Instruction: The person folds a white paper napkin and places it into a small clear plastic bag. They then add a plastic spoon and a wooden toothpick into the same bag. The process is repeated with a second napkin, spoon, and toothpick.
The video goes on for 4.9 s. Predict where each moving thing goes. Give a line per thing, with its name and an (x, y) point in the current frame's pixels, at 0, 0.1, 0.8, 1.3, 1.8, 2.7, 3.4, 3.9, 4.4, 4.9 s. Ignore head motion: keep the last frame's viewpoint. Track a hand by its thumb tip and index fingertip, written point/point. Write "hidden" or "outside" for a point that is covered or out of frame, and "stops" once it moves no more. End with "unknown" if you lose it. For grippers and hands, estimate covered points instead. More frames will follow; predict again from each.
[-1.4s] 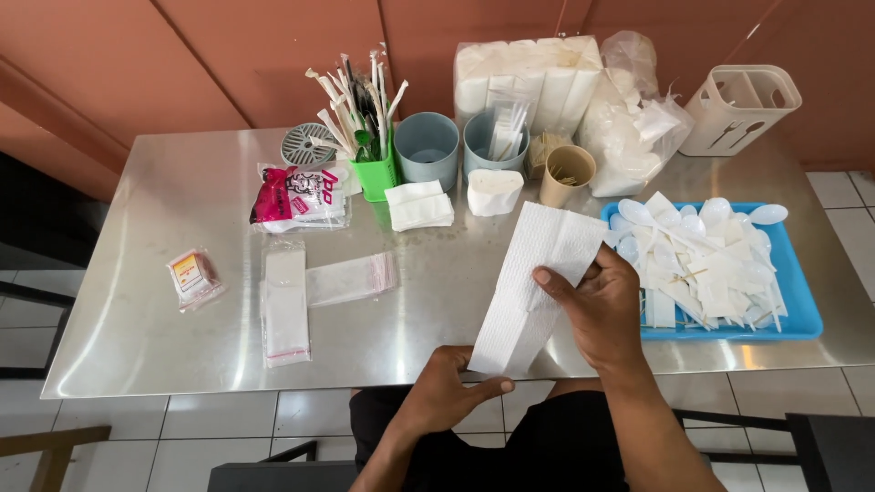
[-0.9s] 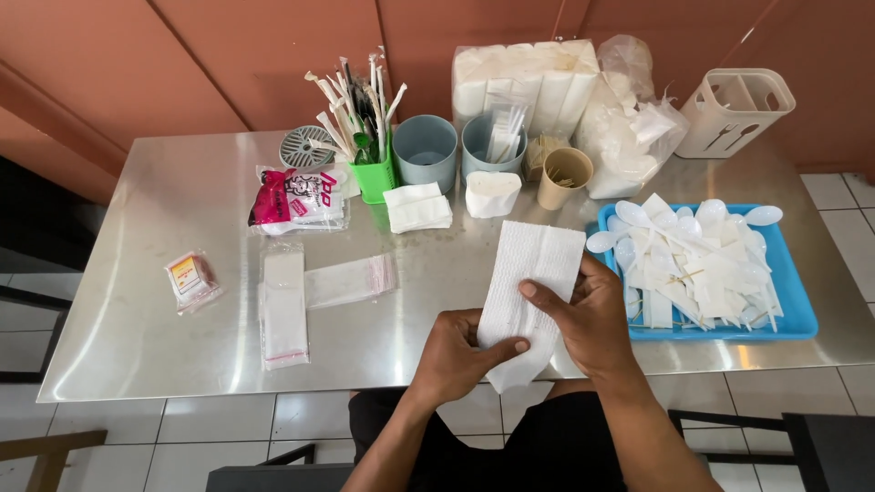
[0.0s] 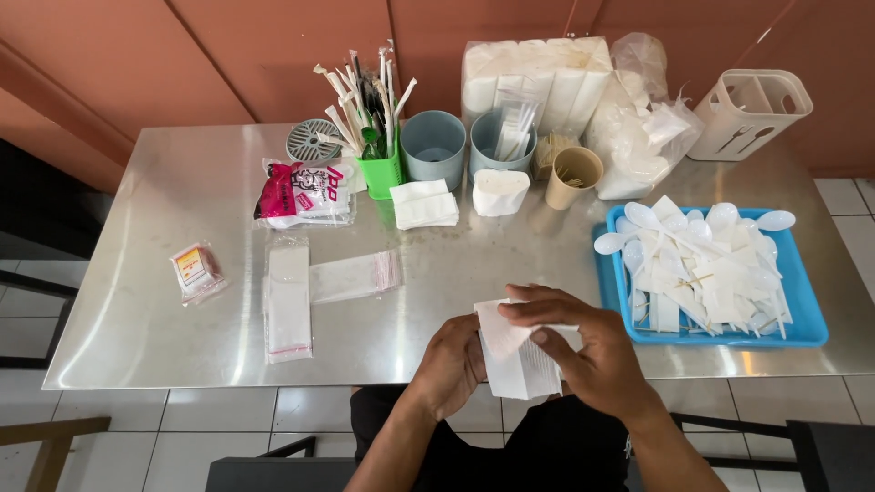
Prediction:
white paper napkin: (520, 350) (517, 347) (531, 352) (522, 349) (525, 346) (523, 347) (532, 328) (513, 300) (526, 328) (521, 328)
left hand: (482, 315)/(517, 320) (481, 308)/(513, 317) (501, 337)/(536, 334) (496, 354)/(525, 332) (529, 345)/(527, 339) (524, 346)/(519, 340) (476, 311)/(480, 289) (487, 309)/(490, 336) (496, 325)/(485, 360) (495, 319)/(509, 338)
right hand: (530, 332)/(507, 313) (529, 354)/(508, 350) (567, 322)/(543, 301) (558, 328)/(556, 333) (529, 349)/(534, 343) (538, 346)/(542, 344) (553, 306)/(548, 302) (487, 380)/(483, 352) (544, 320)/(579, 268) (551, 322)/(573, 279)

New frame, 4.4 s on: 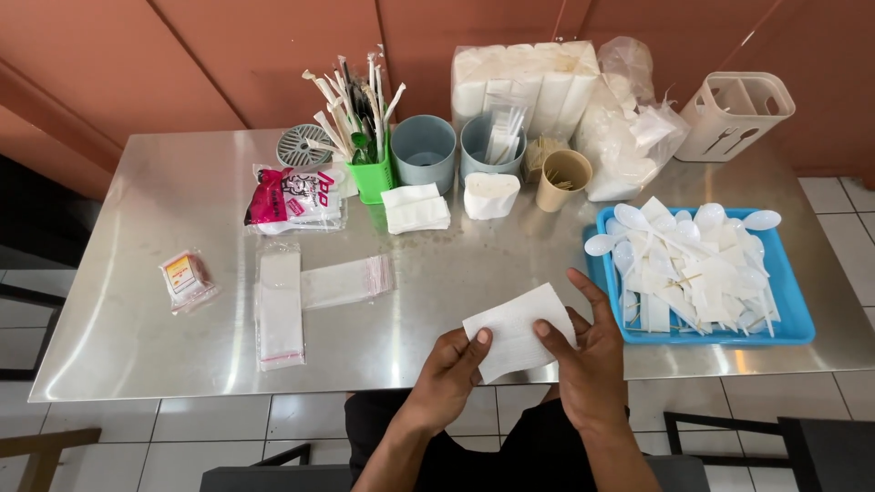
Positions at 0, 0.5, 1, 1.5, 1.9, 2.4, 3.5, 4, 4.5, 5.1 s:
left hand: (488, 330)/(478, 364) (487, 324)/(502, 342) (480, 319)/(500, 322) (480, 313)/(497, 312) (478, 323)/(494, 313) (459, 318)/(489, 317) (486, 322)/(498, 313) (510, 332)/(509, 331) (491, 323)/(489, 324) (490, 321)/(483, 321)
right hand: (536, 324)/(571, 271) (544, 325)/(565, 282) (548, 332)/(568, 292) (554, 332)/(541, 301) (564, 316)/(556, 290) (569, 325)/(566, 324) (540, 333)/(550, 296) (513, 337)/(518, 336) (533, 333)/(534, 334) (532, 332)/(536, 333)

